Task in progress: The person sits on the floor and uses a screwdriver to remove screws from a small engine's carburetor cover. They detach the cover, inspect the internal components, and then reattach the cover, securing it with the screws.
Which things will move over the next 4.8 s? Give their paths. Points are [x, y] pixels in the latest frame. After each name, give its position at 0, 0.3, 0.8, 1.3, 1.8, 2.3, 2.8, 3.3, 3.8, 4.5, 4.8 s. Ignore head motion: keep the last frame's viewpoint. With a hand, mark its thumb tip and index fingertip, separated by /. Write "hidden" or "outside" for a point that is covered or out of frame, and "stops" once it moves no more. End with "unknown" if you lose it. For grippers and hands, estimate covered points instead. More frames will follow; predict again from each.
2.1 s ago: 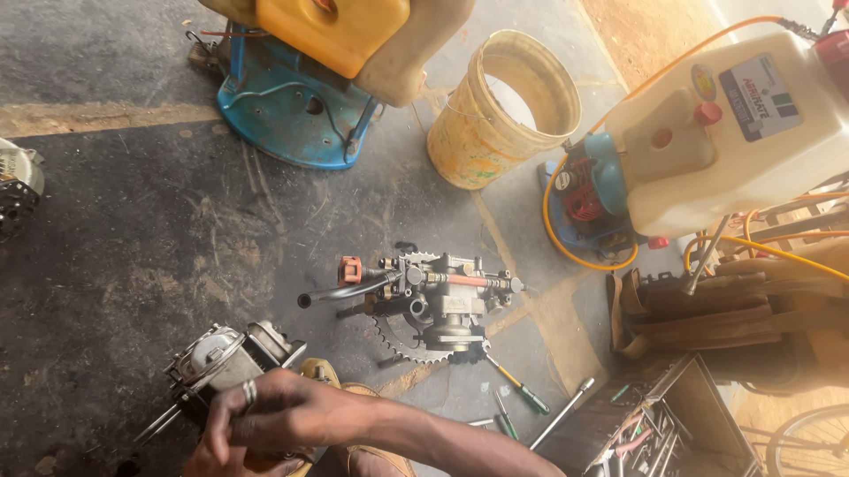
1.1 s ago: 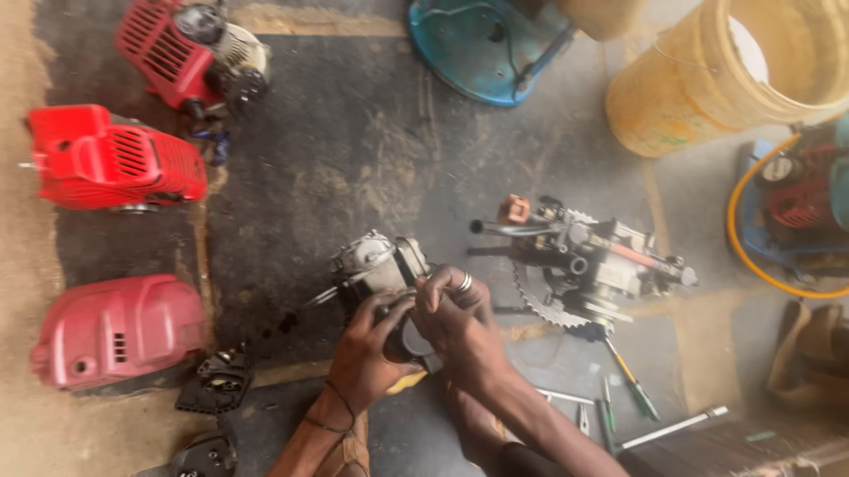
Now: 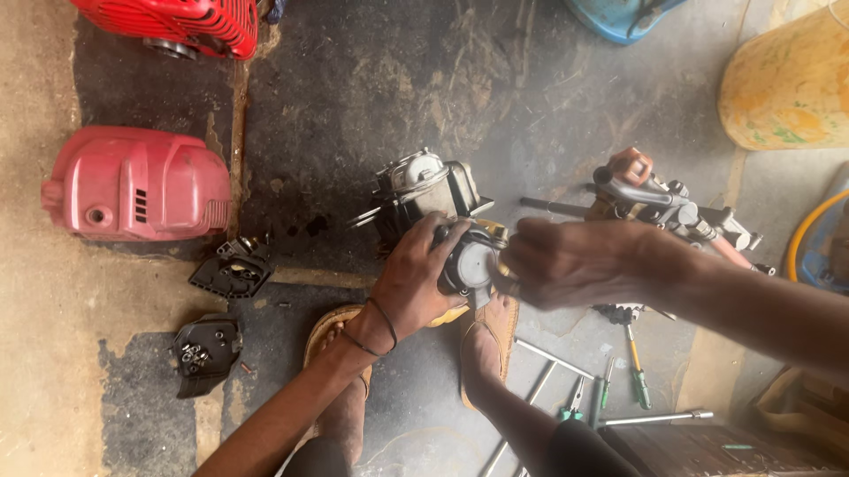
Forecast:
small engine with yellow fuel tank: [432, 220] [438, 215] [443, 212] [445, 213] [454, 205] [455, 203] [454, 204] [459, 203] [451, 193] [466, 181] [476, 173]
teal T-handle screwdriver: hidden hidden hidden [527, 266] [570, 297] [565, 285] [565, 284] [560, 285] [581, 256] [614, 242] [650, 252]
left hand: [469, 300]/[470, 218] [473, 299]/[469, 220] [470, 302]/[468, 223] [471, 304]/[474, 221] [475, 297]/[485, 223] [473, 294]/[488, 228] [473, 297]/[489, 229] [480, 294]/[502, 234] [507, 272]/[515, 240] [507, 247]/[513, 235] [510, 242]/[514, 228]
right hand: [528, 262]/[534, 247] [502, 263]/[533, 257] [492, 259]/[492, 260] [584, 255]/[565, 264] [610, 344]/[584, 306] [584, 299]/[574, 290] [590, 304]/[580, 291] [590, 295]/[568, 286] [641, 214]/[623, 226] [596, 282]/[611, 223] [661, 268]/[649, 216]

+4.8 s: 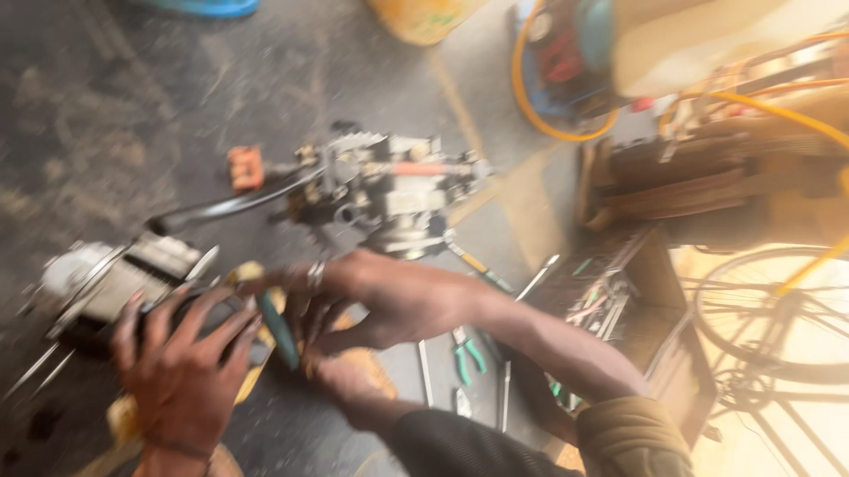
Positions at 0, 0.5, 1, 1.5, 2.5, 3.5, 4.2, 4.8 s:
small engine with yellow fuel tank: [143, 302] [136, 311] [134, 307] [130, 317] [128, 322] [128, 324] [122, 324] [122, 329]
teal T-handle screwdriver: [275, 327] [271, 286] [252, 326] [283, 320] [291, 323] [238, 362] [256, 343] [255, 362]
left hand: [251, 327]/[247, 310] [233, 336]/[225, 320] [241, 342]/[232, 324] [253, 342]/[249, 319] [252, 348]/[249, 324] [247, 348]/[247, 325] [246, 349]/[244, 326] [243, 352]/[240, 332]
right hand: [291, 339]/[254, 287] [312, 324]/[258, 300] [331, 348]/[261, 348] [320, 322]/[285, 312] [320, 313]/[321, 305] [314, 358]/[250, 358] [273, 338]/[281, 327] [324, 350]/[244, 366]

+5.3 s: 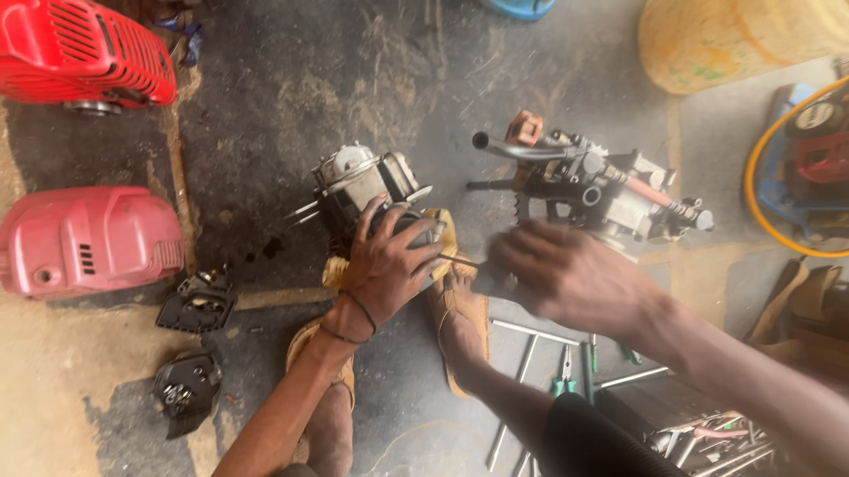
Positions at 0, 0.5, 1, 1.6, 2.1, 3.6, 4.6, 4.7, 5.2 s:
small engine with yellow fuel tank: [374, 205] [370, 203] [366, 204] [351, 209] [361, 208] [350, 212] stops
teal T-handle screwdriver: [478, 266] [465, 275] [460, 277] [442, 254] [459, 260] [438, 250] [434, 274] [437, 276] [429, 282]
left hand: [438, 268]/[441, 248] [437, 281]/[434, 244] [432, 277]/[429, 239] [425, 282]/[420, 234] [415, 283]/[419, 230] [416, 286]/[411, 240] stops
right hand: [488, 275]/[476, 260] [482, 285]/[466, 256] [463, 289]/[457, 266] [451, 271]/[435, 222] [479, 277]/[438, 253] [456, 273]/[443, 247] [476, 293]/[411, 278] [477, 280]/[412, 281] [448, 312]/[421, 311]

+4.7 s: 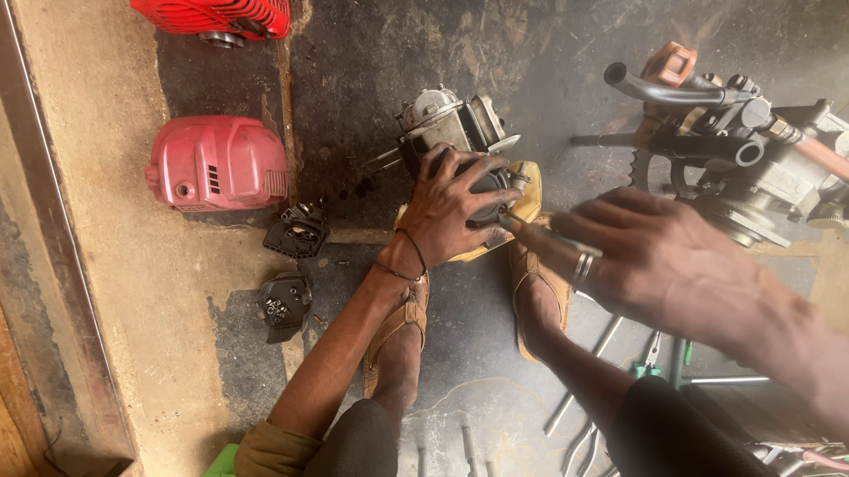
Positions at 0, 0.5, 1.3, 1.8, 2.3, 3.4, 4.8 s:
small engine with yellow fuel tank: [454, 152] [455, 148] [461, 147] [455, 152] [465, 168] [470, 171] [484, 152]
teal T-handle screwdriver: [547, 233] [538, 238] [497, 260] [468, 294] [467, 326] [487, 306] hidden
left hand: [504, 241]/[515, 200] [506, 243]/[516, 197] [486, 262]/[519, 185] [493, 250]/[518, 191] [504, 252]/[518, 210] [497, 243]/[527, 217] [422, 209]/[422, 170]
right hand: [592, 244]/[519, 234] [556, 274]/[526, 268] [547, 249]/[490, 246] [488, 339]/[504, 345] [500, 335]/[492, 337] [500, 321]/[493, 333] [498, 215]/[526, 131]

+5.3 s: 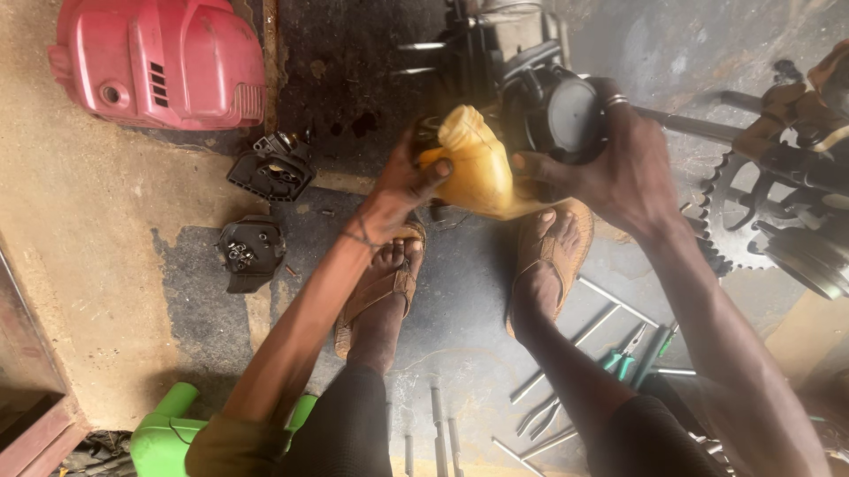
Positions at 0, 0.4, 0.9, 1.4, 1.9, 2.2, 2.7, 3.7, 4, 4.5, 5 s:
small engine with yellow fuel tank: [501, 99] [439, 126] [499, 125] stops
black plastic air filter housing: [271, 175] [271, 175] [271, 175] [271, 175] [291, 161] [301, 157] [293, 163] [509, 171] [525, 88] [525, 55] [653, 57]
small metal carburetor: [279, 146] [279, 146] [279, 146] [279, 146] [290, 132] [299, 129] [297, 129] [391, 176] [442, 101] [450, 68] [470, 31]
left hand: [443, 179]/[443, 117] [431, 230]/[351, 116] [511, 220]/[419, 108] [432, 169]/[394, 93] [303, 183]/[249, 99] [307, 176]/[269, 105] [322, 186]/[288, 118] [421, 157]/[424, 144] [484, 87]/[477, 66] [487, 53]/[471, 27] [497, 106]/outside
right hand: [524, 173]/[583, 89] [508, 183]/[521, 117] [600, 198]/[600, 181] [610, 291]/[612, 274] [614, 294]/[613, 275] [610, 293]/[611, 275] [619, 285]/[615, 265] [556, 186]/[584, 125] [571, 104]/[603, 31] [567, 69]/[589, 6] [696, 74]/[731, 23]

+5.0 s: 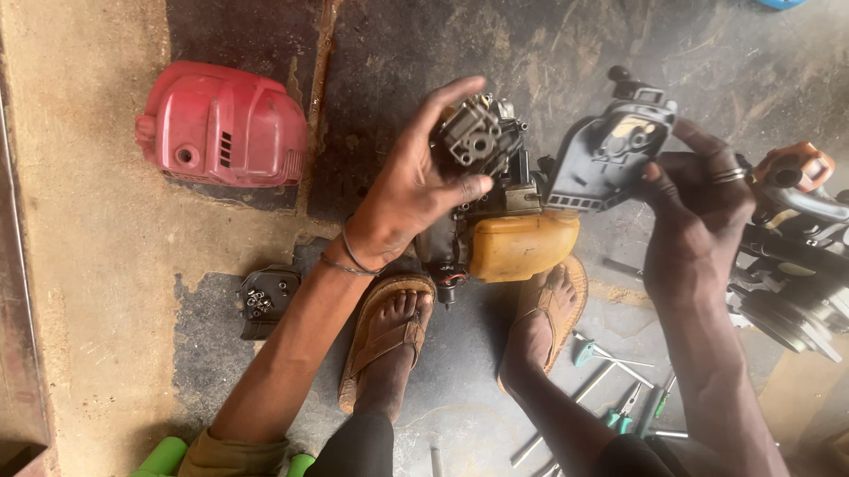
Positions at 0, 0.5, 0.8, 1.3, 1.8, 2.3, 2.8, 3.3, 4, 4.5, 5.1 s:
black plastic air filter housing: [610, 154] [622, 158] [622, 160] [607, 162] [591, 167] [581, 176] [584, 181] [593, 177] [592, 180] [597, 178] [629, 178]
small metal carburetor: [472, 134] [468, 144] [497, 129] [490, 133] [497, 135] [510, 122] [521, 126] [519, 128] [513, 128] [516, 131] [542, 123]
left hand: [493, 188]/[480, 91] [509, 179]/[480, 99] [479, 130]/[489, 94] [494, 144]/[499, 97] [500, 147]/[489, 103] [506, 134]/[488, 97] [524, 147]/[497, 84] [530, 146]/[497, 88] [519, 141]/[482, 88] [515, 147]/[501, 94] [529, 142]/[526, 97]
right hand: [643, 168]/[665, 133] [658, 177]/[678, 134] [657, 176]/[676, 135] [646, 178]/[663, 137] [629, 181]/[645, 139] [622, 189]/[637, 149] [628, 192]/[638, 152] [639, 188]/[649, 158] [638, 191]/[649, 162] [642, 191]/[651, 159] [658, 182]/[666, 142]

